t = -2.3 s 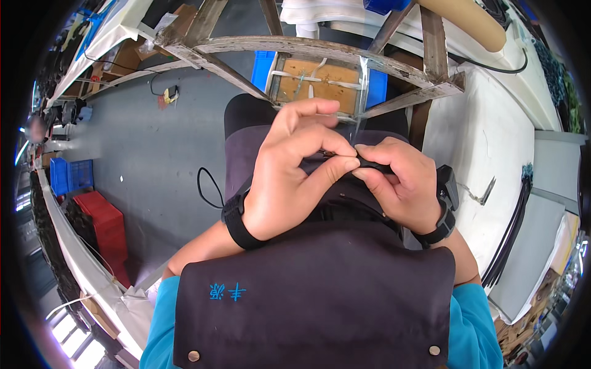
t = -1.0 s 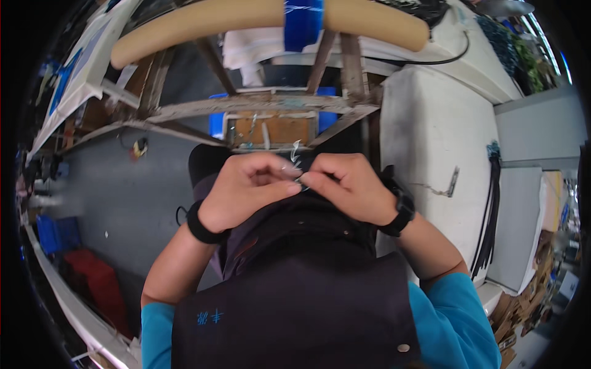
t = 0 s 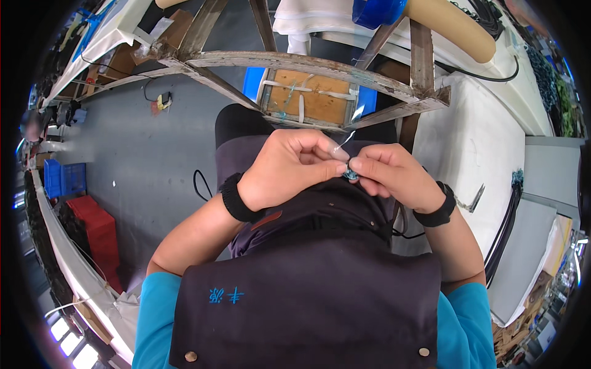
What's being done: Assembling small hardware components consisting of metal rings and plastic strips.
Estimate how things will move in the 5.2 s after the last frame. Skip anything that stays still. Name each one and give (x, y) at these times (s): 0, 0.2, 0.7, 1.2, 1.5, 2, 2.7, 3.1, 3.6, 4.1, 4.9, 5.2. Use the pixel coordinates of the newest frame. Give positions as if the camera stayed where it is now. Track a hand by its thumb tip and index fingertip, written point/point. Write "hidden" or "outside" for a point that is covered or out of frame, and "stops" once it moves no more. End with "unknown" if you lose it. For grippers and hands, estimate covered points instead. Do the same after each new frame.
black strap with metal snap hook: (351, 174) (352, 179) (361, 177) (352, 189) (351, 177) (359, 183) (361, 197) (345, 205) (358, 200) (390, 203) (398, 224) (527, 269)
metal thread snips: (477, 197) (477, 197) (477, 197) (477, 197) (477, 197) (477, 197) (430, 171) (336, 176) (454, 161) (470, 186) stops
clear bluish plastic film strip: (344, 143) (338, 141) (351, 142) (344, 141) (345, 144) (318, 141) (322, 161) (327, 161) hidden hidden hidden hidden
left hand: (338, 170)/(344, 160) (338, 165)/(342, 157) (340, 169)/(343, 153) (333, 185)/(338, 161) (334, 192)/(339, 165) (313, 175)/(313, 165) (324, 182)/(328, 167) (322, 190)/(324, 177) (313, 189)/(312, 177) (327, 179)/(327, 169) (323, 166)/(358, 154) (298, 161)/(315, 157)
right hand: (355, 169)/(358, 182) (348, 190)/(356, 167) (360, 165)/(369, 181) (352, 201)/(352, 177) (351, 183)/(353, 175) (407, 162)/(417, 147) (435, 175)/(426, 173) (345, 174)/(347, 179) (454, 164)/(456, 167) (378, 200)/(396, 166) (397, 212)/(371, 221) (551, 259)/(535, 239)

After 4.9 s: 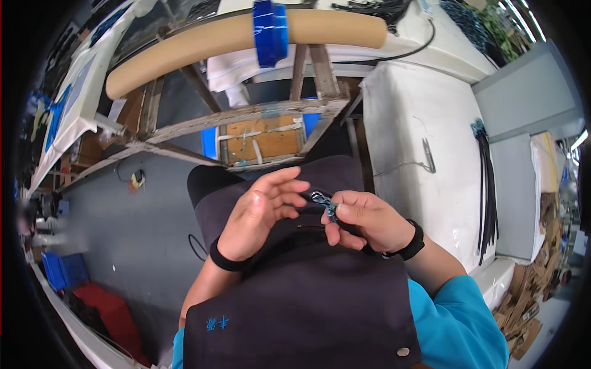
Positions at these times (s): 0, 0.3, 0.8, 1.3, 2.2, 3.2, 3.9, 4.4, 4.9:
black strap with metal snap hook: (332, 210) (516, 196) (508, 265) (559, 147) (470, 177) (453, 183) stops
black strap with metal snap hook: hidden hidden hidden hidden hidden hidden hidden (393, 8) (538, 38)
clear bluish plastic film strip: hidden hidden hidden hidden hidden (271, 122) (260, 136) (262, 129) (262, 135)
left hand: (259, 189)/(294, 171) (250, 195)/(266, 187) (271, 201)/(281, 193) (268, 191)/(276, 186) (275, 198)/(283, 193) (265, 154)/(242, 126) (268, 165)/(268, 160) (264, 162)/(264, 158) (260, 163)/(261, 159)
right hand: (341, 203)/(324, 221) (533, 172)/(506, 165) (554, 168)/(552, 168) unknown

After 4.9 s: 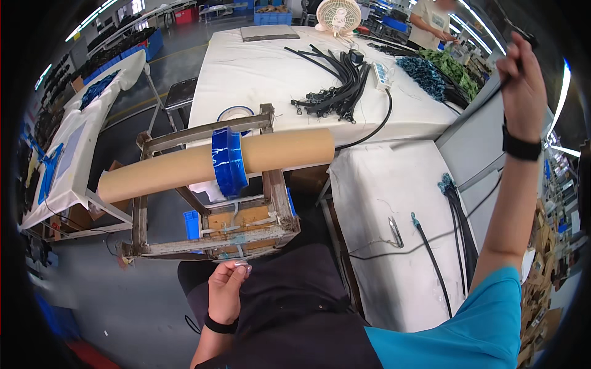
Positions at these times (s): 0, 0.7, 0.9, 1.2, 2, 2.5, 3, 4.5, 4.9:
black strap with metal snap hook: (494, 92) (274, 305) (275, 308) (274, 311) (274, 304) (280, 298) (288, 283) (268, 278) (272, 285)
clear bluish plastic film strip: (241, 251) (241, 235) (241, 235) (241, 235) (241, 235) (241, 235) (241, 235) (243, 269) (247, 276)
left hand: (242, 267)/(243, 264) (255, 316)/(264, 292) (257, 310)/(258, 295) (258, 313)/(258, 305) (259, 302)/(257, 300) (259, 292)/(256, 292) (247, 284)/(251, 273) (252, 292)/(247, 291) (257, 283)/(249, 282)
right hand: (526, 52)/(509, 37) (282, 313)/(266, 304) (283, 316)/(268, 308) (276, 313)/(257, 283) (277, 314)/(273, 298) (277, 308)/(275, 291) (285, 293)/(284, 279) (267, 284)/(263, 272) (269, 290)/(266, 280)

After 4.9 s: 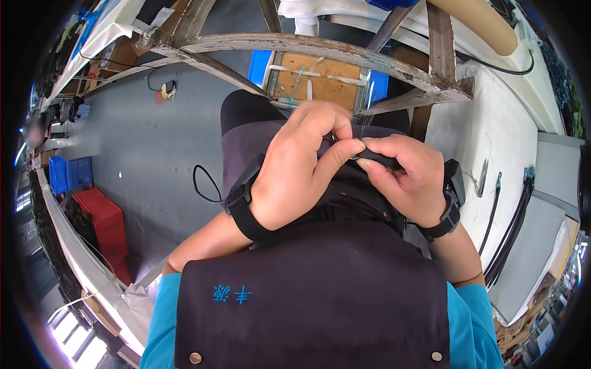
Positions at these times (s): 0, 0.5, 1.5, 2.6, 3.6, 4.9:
black strap with metal snap hook: (374, 158) (371, 163) (382, 162) (388, 159) (388, 162) (380, 176)
left hand: (352, 145)/(343, 138) (355, 138)/(351, 123) (367, 146)/(369, 141) (359, 150)/(364, 133) (354, 150)/(358, 136) (331, 152)/(336, 136)
right hand: (362, 164)/(370, 146) (363, 172)/(371, 152) (370, 173)/(383, 146) (386, 181)/(408, 125) (377, 175)/(385, 142) (482, 188)/(486, 185)

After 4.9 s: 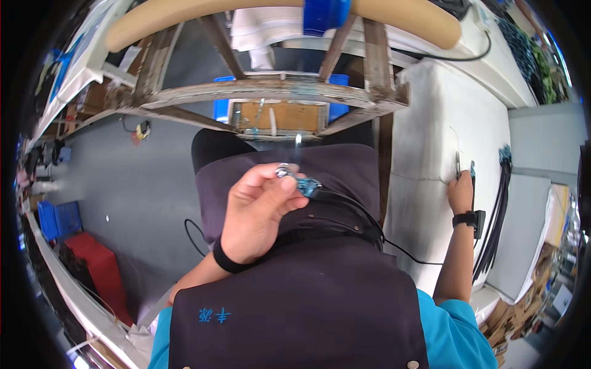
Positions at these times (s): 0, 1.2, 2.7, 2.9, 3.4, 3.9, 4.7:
black strap with metal snap hook: (332, 196) (346, 212) (532, 314) (520, 326) (491, 256) hidden (473, 221)
left hand: (283, 182)/(286, 167) (276, 188)/(280, 179) (300, 182)/(311, 166) (317, 191)/(328, 175) (299, 189)/(307, 178) (317, 176)/(323, 170) (307, 177)/(314, 172)
right hand: (456, 180)/(459, 177) (450, 170)/(454, 174) unknown

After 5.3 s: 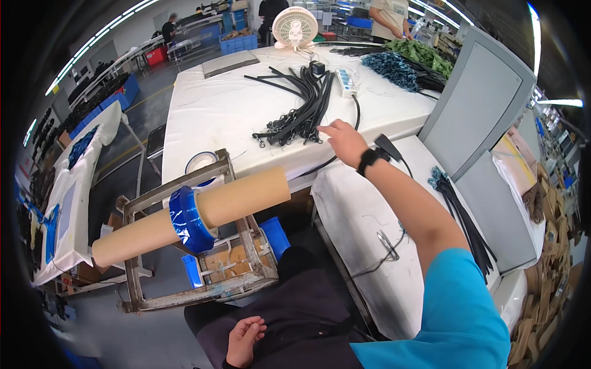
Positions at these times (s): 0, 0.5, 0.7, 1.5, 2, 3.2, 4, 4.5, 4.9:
black strap with metal snap hook: hidden (322, 114) (320, 113) (337, 89) (478, 176) (260, 346) (256, 340) (268, 324) (262, 317)
left hand: (254, 324)/(258, 318) (252, 323)/(255, 317) (252, 323)/(255, 317) (249, 325)/(251, 320) (248, 329)/(244, 317) (226, 340)/(230, 339) (230, 340)/(235, 343) (216, 316)/(221, 299) (240, 312)/(240, 307)
right hand: (331, 138)/(322, 131) (320, 138)/(315, 134) (318, 136)/(313, 133) (342, 84)/(341, 83) (491, 158)/(418, 162) (278, 350)/(282, 354) (257, 345)/(250, 334) (267, 330)/(264, 321) (258, 326)/(255, 316)

